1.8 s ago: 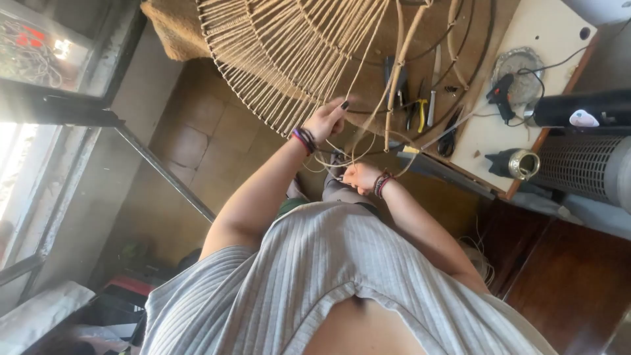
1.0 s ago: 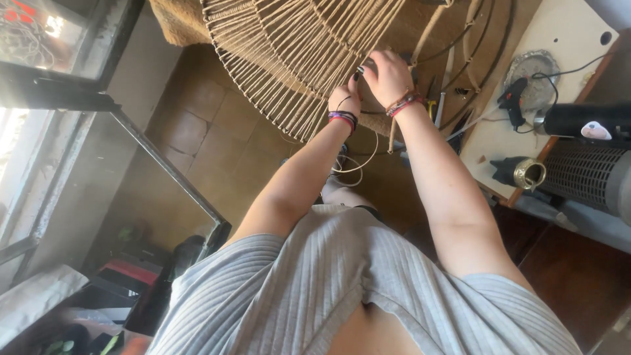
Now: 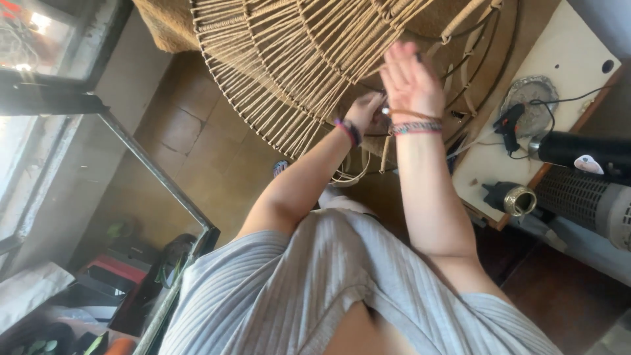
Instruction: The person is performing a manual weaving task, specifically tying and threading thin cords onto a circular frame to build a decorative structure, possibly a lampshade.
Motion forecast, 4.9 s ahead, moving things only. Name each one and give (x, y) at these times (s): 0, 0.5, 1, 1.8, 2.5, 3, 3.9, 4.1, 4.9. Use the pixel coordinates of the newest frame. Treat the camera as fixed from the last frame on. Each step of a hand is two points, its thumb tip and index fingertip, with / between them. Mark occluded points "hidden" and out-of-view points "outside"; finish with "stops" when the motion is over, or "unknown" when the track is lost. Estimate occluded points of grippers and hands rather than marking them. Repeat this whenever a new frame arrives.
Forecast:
thin beige weaving cord: (355, 172) (357, 161) (395, 184) (350, 179) (345, 170) (348, 158) stops
left hand: (384, 95)/(380, 107) (363, 84)/(369, 90) (345, 99)/(348, 98) (332, 156)/(328, 156) (323, 143)/(329, 159) (325, 145)/(317, 157) (330, 151)/(342, 171) (339, 166)/(330, 173) (321, 145)/(328, 158)
right hand: (412, 55)/(403, 50) (384, 175)/(374, 176) (496, 203)/(475, 203) (351, 164)/(342, 158) (355, 119)/(357, 114) (354, 91)/(359, 83) (343, 191)/(347, 197) (348, 167)/(333, 153) (421, 86)/(402, 84)

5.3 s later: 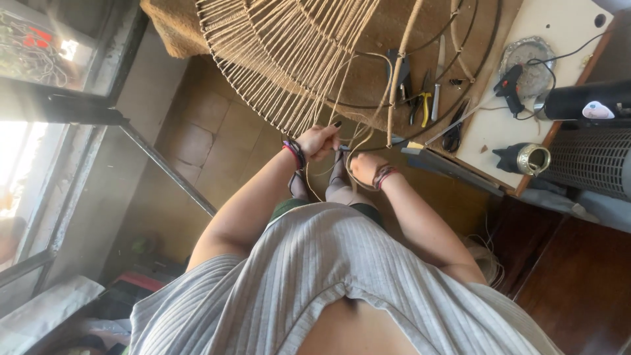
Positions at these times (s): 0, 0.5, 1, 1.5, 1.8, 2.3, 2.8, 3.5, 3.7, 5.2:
thin beige weaving cord: (357, 143) (355, 141) (348, 145) (339, 148) (348, 140) (351, 137) (348, 130) (338, 127) (329, 115) (348, 120)
left hand: (337, 127)/(340, 148) (330, 123)/(335, 139) (330, 142)/(322, 140) (325, 135)/(324, 134) (340, 137)/(328, 140) (328, 142)/(314, 139) (323, 141)/(315, 138) (324, 128)/(329, 122) (325, 121)/(330, 128) (324, 106)/(337, 113)
right hand: (354, 169)/(357, 173) (348, 161)/(355, 163) (373, 94)/(357, 93) (355, 141)/(342, 134) (366, 110)/(351, 101) (392, 89)/(373, 79) (386, 88)/(368, 83) (364, 126)/(360, 128) (358, 60)/(363, 47) (369, 41)/(360, 47)

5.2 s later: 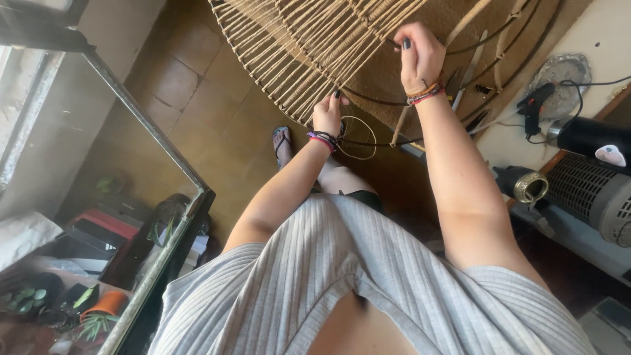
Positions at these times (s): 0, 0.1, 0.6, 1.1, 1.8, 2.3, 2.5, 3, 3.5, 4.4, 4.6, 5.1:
thin beige weaving cord: (359, 120) (360, 119) (356, 124) (366, 107) (331, 145) (326, 149) (343, 146) (346, 154) (344, 152) (338, 162) (331, 174) (325, 155)
left hand: (335, 93)/(348, 104) (334, 94)/(347, 105) (341, 98)/(348, 103) (347, 106)/(354, 102) (319, 143)/(319, 154) (318, 150)/(317, 155) (330, 161)/(318, 165) (330, 171)/(319, 172) (325, 165)/(316, 167) (325, 167)/(316, 168) (310, 162)/(310, 161) (321, 161)/(314, 162)
right hand: (410, 39)/(396, 41) (424, 38)/(410, 35) (346, 93)/(345, 103) (378, 125)/(371, 125) (321, 190)/(320, 189) (322, 177)/(322, 178) (322, 163)/(322, 161) (332, 181)/(325, 170) (330, 160)/(323, 157) (335, 175)/(328, 168) (361, 147)/(347, 148) (335, 174)/(328, 168)

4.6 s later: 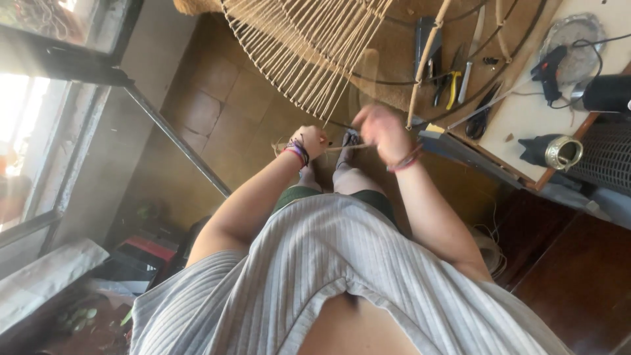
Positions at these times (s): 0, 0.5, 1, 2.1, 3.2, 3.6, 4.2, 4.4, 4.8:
thin beige weaving cord: (347, 147) (339, 131) (353, 129) (346, 125) (333, 118) (335, 151) (334, 132) (334, 153) (333, 150)
left hand: (326, 142)/(326, 142) (336, 137)/(329, 141) (331, 134)/(332, 137) (323, 122)/(330, 128) (342, 107)/(346, 106) (323, 126)/(337, 122) (332, 150)/(318, 150) (332, 142)/(329, 152) (324, 151)/(320, 151)
right hand: (371, 109)/(358, 113) (351, 147)/(343, 143) (347, 151)/(343, 151) (354, 168)/(353, 168) (334, 104)/(333, 102) (332, 162)/(328, 167) (360, 134)/(343, 131) (342, 170)/(342, 177) (347, 158)/(343, 154)

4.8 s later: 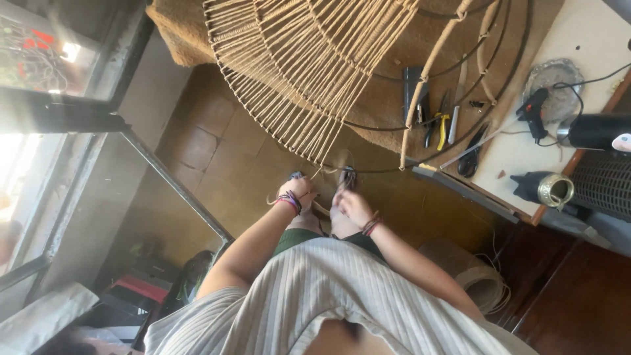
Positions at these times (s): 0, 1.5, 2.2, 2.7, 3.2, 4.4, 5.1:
thin beige weaving cord: (323, 192) (328, 197) (322, 194) (323, 198) (326, 194) (332, 189) (331, 163)
left hand: (315, 194)/(311, 193) (316, 198)/(315, 197) (316, 194)/(308, 194) (321, 190)/(313, 195) (323, 200)/(319, 196) (319, 193)/(313, 188) (329, 147)/(330, 146)
right hand: (337, 200)/(333, 195) (328, 218)/(330, 219) (334, 195)/(328, 193) (334, 208)/(330, 213) (335, 224)/(337, 224) (349, 191)/(338, 191) (349, 92)/(341, 88)

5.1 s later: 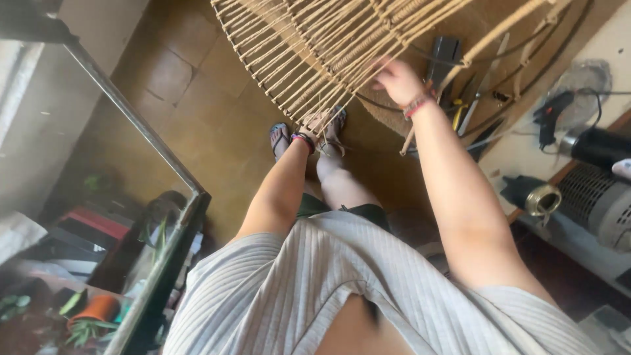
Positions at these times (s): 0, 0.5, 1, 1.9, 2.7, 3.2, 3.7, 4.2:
thin beige weaving cord: (327, 138) (336, 137) (338, 120) (386, 146) (351, 170) (348, 165) (354, 188) (364, 158)
left hand: (329, 120)/(330, 118) (339, 109)/(341, 111) (353, 108)/(348, 92) (356, 125)/(372, 118) (354, 163)/(347, 180) (345, 161)/(337, 180) (329, 166)/(321, 159) (335, 163)/(340, 133)
right hand: (371, 71)/(362, 63) (338, 60)/(332, 58) (342, 77)/(342, 74) (383, 181)/(382, 184) (353, 187)/(352, 189) (348, 206)/(347, 204) (416, 187)/(409, 171) (394, 153)/(387, 145)

